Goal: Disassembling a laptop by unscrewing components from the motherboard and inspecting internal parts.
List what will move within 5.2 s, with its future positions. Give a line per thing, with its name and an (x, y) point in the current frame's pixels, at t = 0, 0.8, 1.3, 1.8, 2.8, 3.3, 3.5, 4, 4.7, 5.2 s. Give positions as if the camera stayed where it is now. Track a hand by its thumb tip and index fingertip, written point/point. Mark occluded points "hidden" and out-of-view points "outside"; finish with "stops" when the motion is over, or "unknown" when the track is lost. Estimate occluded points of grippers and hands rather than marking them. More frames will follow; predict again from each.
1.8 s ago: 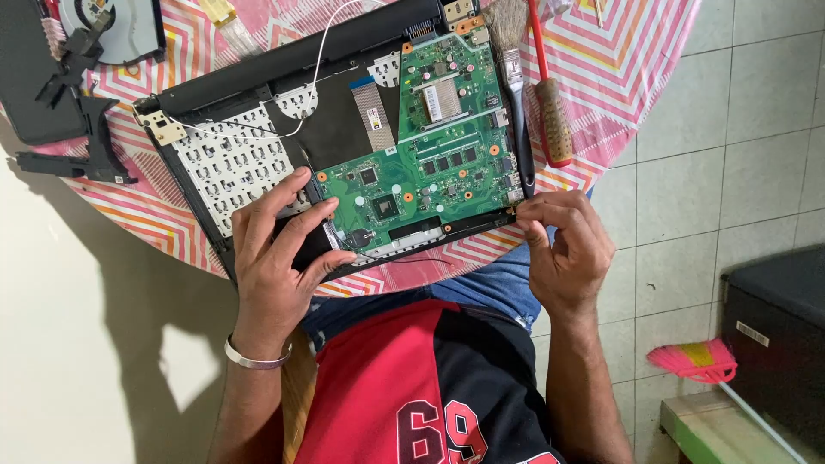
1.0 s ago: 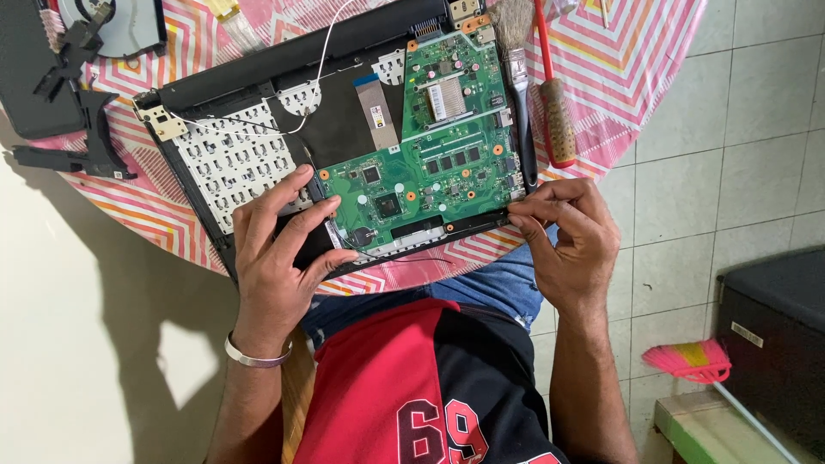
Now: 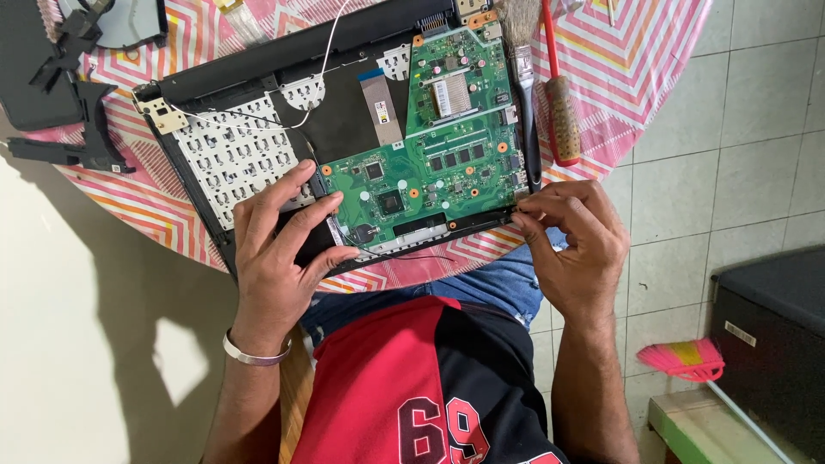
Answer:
left hand: (361, 249)/(337, 195) (358, 248)/(337, 195) (358, 243)/(339, 199) (477, 226)/(487, 196) (468, 216)/(489, 199) (476, 215)/(490, 198) (474, 218)/(488, 199) (479, 215)/(489, 198) (488, 242)/(503, 208) (482, 209)/(503, 206)
right hand: (514, 209)/(524, 202) (520, 209)/(521, 205) (516, 212)/(523, 202) (524, 206)/(526, 203) (513, 210)/(522, 203) (516, 213)/(514, 203) (514, 211)/(520, 207) (528, 216)/(532, 217) (540, 224)/(522, 214) (529, 214)/(517, 213)

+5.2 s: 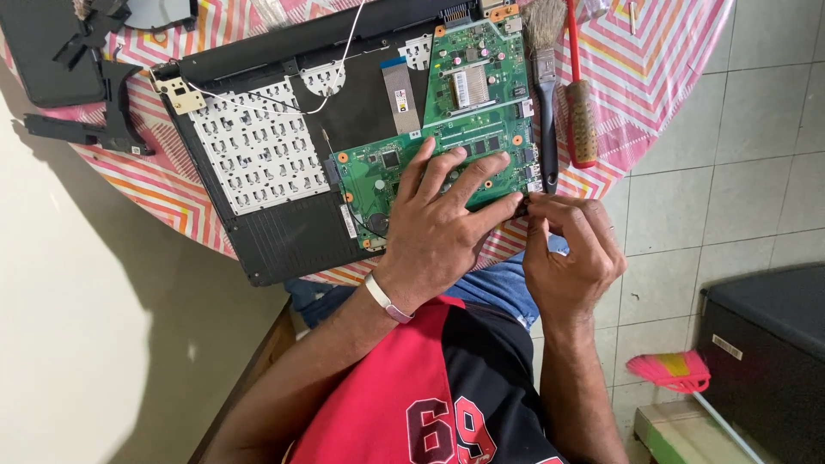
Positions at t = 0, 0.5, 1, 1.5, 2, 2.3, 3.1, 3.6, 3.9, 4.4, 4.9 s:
right hand: (543, 205)/(532, 204) (534, 204)/(535, 197) (532, 203)/(533, 200) (536, 198)/(532, 198) (534, 198)/(532, 197) (538, 199)/(533, 200) (527, 209)/(530, 200) (537, 201)/(531, 200) (541, 203)/(531, 195) (538, 199)/(536, 194) (534, 202)/(534, 195)

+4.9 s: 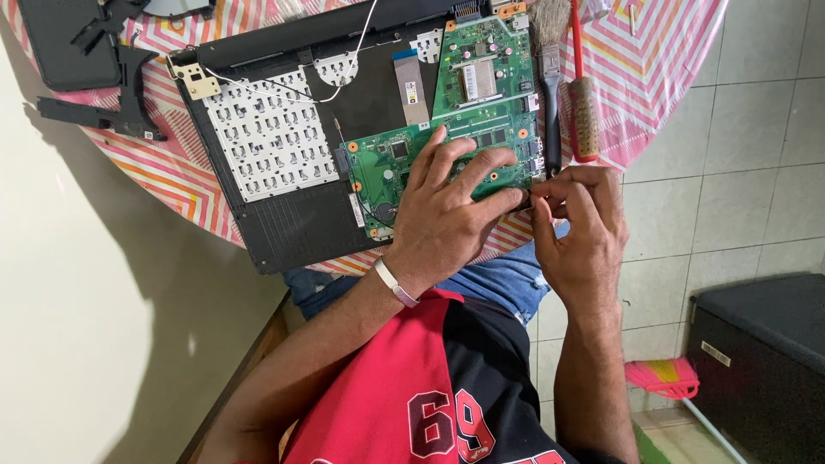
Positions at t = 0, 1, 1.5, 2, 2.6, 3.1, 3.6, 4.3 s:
red screwdriver with a wrapped handle: (581, 88) (581, 88) (581, 88) (588, 86) (760, 175) (705, 208) (675, 218) (662, 218)
opened black laptop with green motherboard: (362, 122) (367, 123) (371, 122) (377, 123) (382, 142) (384, 142) (389, 132) (387, 131)
left hand: (506, 188)/(515, 193) (511, 190)/(525, 194) (524, 200)/(527, 197) (515, 196)/(524, 202) (508, 209)/(537, 205) (504, 204)/(532, 202) (511, 202)/(541, 203) (519, 201)/(538, 203)
right hand: (539, 192)/(539, 186) (541, 192)/(542, 186) (545, 194)/(544, 188) (583, 155)/(589, 127) (788, 186)/outside (717, 213)/(764, 206) (682, 226)/(724, 204) (667, 225)/(706, 200)

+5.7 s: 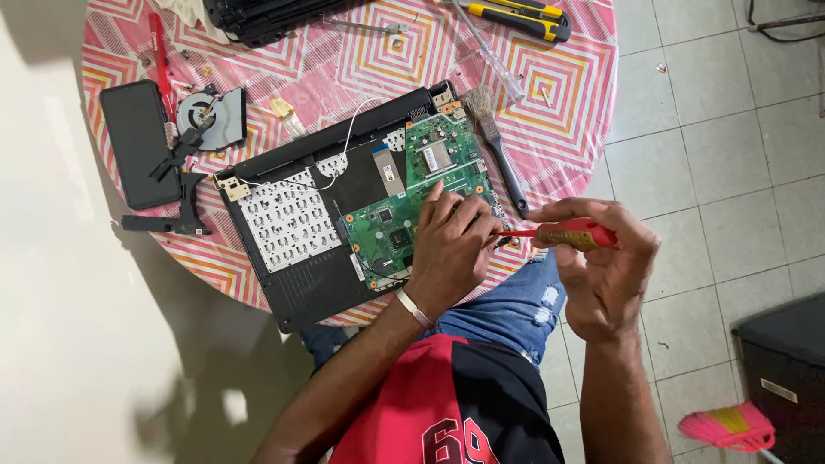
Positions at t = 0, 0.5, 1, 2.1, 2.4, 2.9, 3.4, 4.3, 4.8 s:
left hand: (502, 228)/(498, 232) (486, 234)/(502, 232) (536, 241)/(529, 226) (542, 243)/(543, 176) (555, 250)/(553, 161) (549, 259)/(549, 139) (556, 251)/(557, 143) (538, 241)/(545, 149) (560, 257)/(570, 152)
right hand: (561, 240)/(587, 205) (567, 236)/(556, 180) (553, 238)/(533, 180) (507, 234)/(534, 188) (517, 246)/(544, 205) (553, 244)/(524, 205) (505, 235)/(538, 209) (556, 248)/(533, 186) (520, 230)/(548, 199)

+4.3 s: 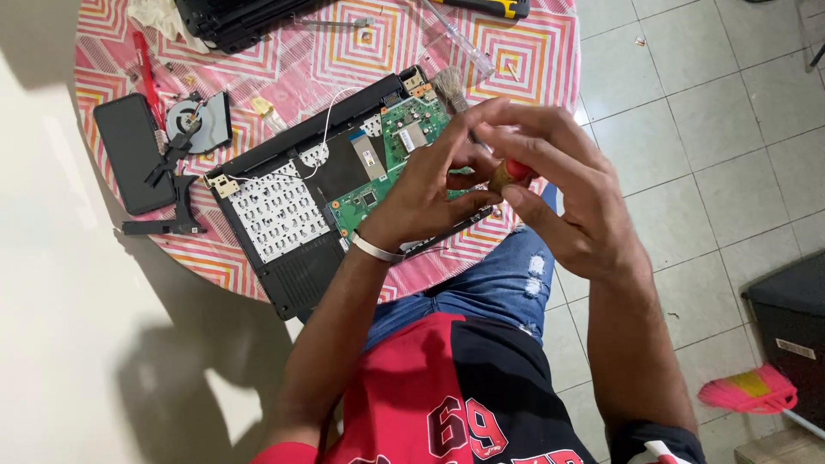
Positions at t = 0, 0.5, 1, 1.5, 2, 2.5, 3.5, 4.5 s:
red screwdriver with a wrapped handle: (511, 174) (526, 171) (495, 175) (503, 184) (527, 186) (511, 182) (467, 217) (498, 177)
left hand: (505, 196)/(500, 105) (523, 205)/(519, 103) (507, 199)/(498, 103) (507, 196)/(516, 124) (516, 206)/(535, 121) (519, 202)/(531, 115) (382, 258)/(375, 263) (289, 212)/(291, 198)
right hand: (507, 186)/(481, 131) (482, 183)/(505, 151) (459, 205)/(472, 141) (511, 187)/(489, 153) (486, 182)/(506, 167) (473, 195)/(475, 158) (452, 245)/(452, 232) (468, 222)/(475, 219)

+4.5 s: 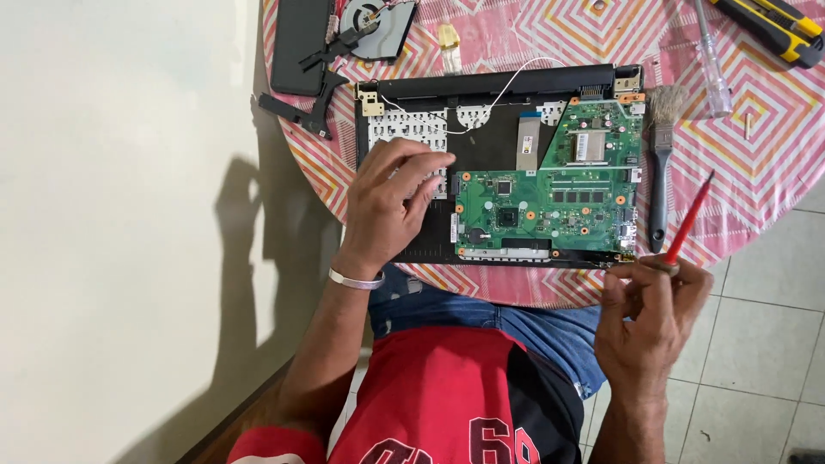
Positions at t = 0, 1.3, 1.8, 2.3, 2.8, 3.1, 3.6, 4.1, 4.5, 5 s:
red screwdriver with a wrapped handle: (678, 242) (671, 241) (670, 245) (669, 230) (677, 241) (667, 247) (667, 257) (675, 246) (682, 249) (678, 238)
opened black laptop with green motherboard: (496, 170) (496, 170) (493, 166) (487, 176) (485, 183) (483, 184) (482, 190) (477, 194) (477, 191) (492, 179)
left hand: (436, 170)/(448, 159) (540, 46)/(537, 43) (483, 133)/(499, 63) (467, 117)/(482, 74) (446, 128)/(478, 71) (457, 103)/(472, 75) (461, 103)/(481, 76) (470, 114)/(487, 81) (470, 104)/(493, 75) (481, 119)/(502, 87)
right hand: (612, 271)/(617, 270) (609, 262)/(623, 256) (614, 274)/(620, 269) (608, 243)/(620, 233) (613, 251)/(632, 238) (609, 256)/(627, 247) (611, 270)/(629, 260) (612, 254)/(634, 254) (621, 256)/(636, 259) (620, 242)/(639, 237)

